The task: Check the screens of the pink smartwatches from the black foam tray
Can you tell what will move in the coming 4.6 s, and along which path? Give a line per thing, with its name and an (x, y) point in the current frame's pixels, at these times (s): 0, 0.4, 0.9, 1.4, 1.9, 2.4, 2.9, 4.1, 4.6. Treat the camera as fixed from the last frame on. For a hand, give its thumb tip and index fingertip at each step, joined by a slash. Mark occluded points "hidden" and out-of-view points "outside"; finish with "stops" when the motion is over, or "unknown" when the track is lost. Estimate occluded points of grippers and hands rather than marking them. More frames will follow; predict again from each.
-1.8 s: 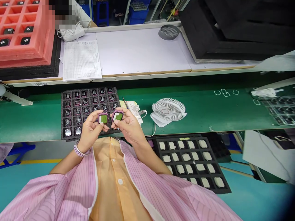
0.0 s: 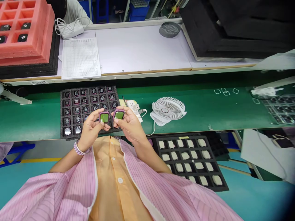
pink smartwatch: (105, 117) (106, 117) (107, 118) (103, 119) (94, 118) (85, 127) (82, 121) stops
pink smartwatch: (119, 115) (119, 114) (122, 116) (119, 116) (103, 117) (95, 126) (92, 120) stops
pink smartwatch: hidden hidden hidden hidden hidden (117, 126) (117, 124) (117, 100) (114, 121)
black foam tray of watches: (89, 111) (89, 111) (89, 111) (89, 111) (89, 111) (89, 111) (89, 111) (87, 105) (85, 105)
left hand: (105, 121)/(103, 110) (106, 124)/(104, 110) (106, 124)/(105, 112) (104, 118)/(102, 114) (99, 126)/(96, 116) (89, 132)/(88, 125) (88, 144)/(85, 148) (59, 106)/(65, 113) (75, 136)/(72, 135)
right hand: (113, 119)/(117, 109) (112, 120)/(117, 109) (121, 110)/(120, 111) (117, 113)/(117, 111) (105, 127)/(104, 115) (97, 133)/(95, 125) (115, 127)/(118, 126) (114, 98)/(117, 102) (112, 121)/(115, 119)

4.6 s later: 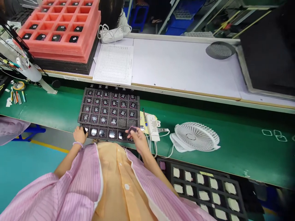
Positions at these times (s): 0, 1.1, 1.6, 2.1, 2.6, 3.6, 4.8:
pink smartwatch: (132, 131) (144, 121) (134, 121) (135, 120) (141, 119) stops
pink smartwatch: (85, 130) (121, 117) (115, 119) (116, 118) (120, 115) stops
left hand: (86, 133)/(84, 131) (129, 122)/(126, 108) (121, 123)/(120, 109) (123, 122)/(121, 107) (127, 118)/(125, 105) stops
right hand: (130, 130)/(131, 129) (149, 124)/(142, 108) (137, 122)/(132, 109) (138, 121)/(133, 110) (146, 121)/(139, 110) (144, 121)/(137, 109) (146, 122)/(138, 111)

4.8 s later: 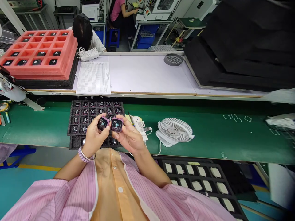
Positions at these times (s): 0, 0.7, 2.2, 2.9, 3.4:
right hand: (121, 126)/(116, 117) (121, 122)/(115, 113) (114, 125)/(114, 113) (113, 126)/(114, 112) (116, 119)/(115, 114)

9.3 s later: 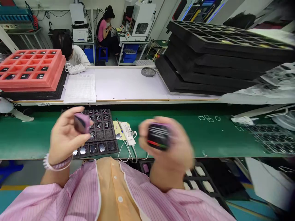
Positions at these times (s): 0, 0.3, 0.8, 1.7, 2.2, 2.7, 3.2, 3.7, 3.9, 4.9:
pink smartwatch: (159, 136) (101, 121) (81, 122) (83, 113) (81, 83) (70, 7) (71, 10) (82, 49) (85, 60) hidden
pink smartwatch: (82, 123) (86, 122) (72, 124) (74, 115) (70, 84) (46, 17) (48, 17) (64, 52) (69, 62) hidden
left hand: (93, 126)/(85, 107) (91, 128)/(84, 114) (69, 131)/(66, 117) (65, 120)/(67, 107) (63, 94)/(63, 73) (57, 35)/outside (57, 31)/outside (67, 59)/(57, 31) (71, 66)/(63, 44) unknown
right hand: (138, 140)/(132, 120) (99, 128)/(97, 112) (75, 131)/(78, 116) (74, 120)/(78, 107) (78, 73)/(78, 73) (60, 26)/outside (59, 24)/outside (77, 49)/(77, 33) (82, 68)/(81, 47) unknown

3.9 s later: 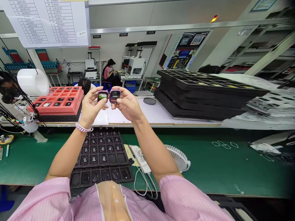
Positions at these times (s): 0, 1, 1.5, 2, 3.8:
pink smartwatch: (115, 96) hidden hidden (129, 142) (127, 162)
pink smartwatch: (103, 96) hidden hidden hidden (115, 163)

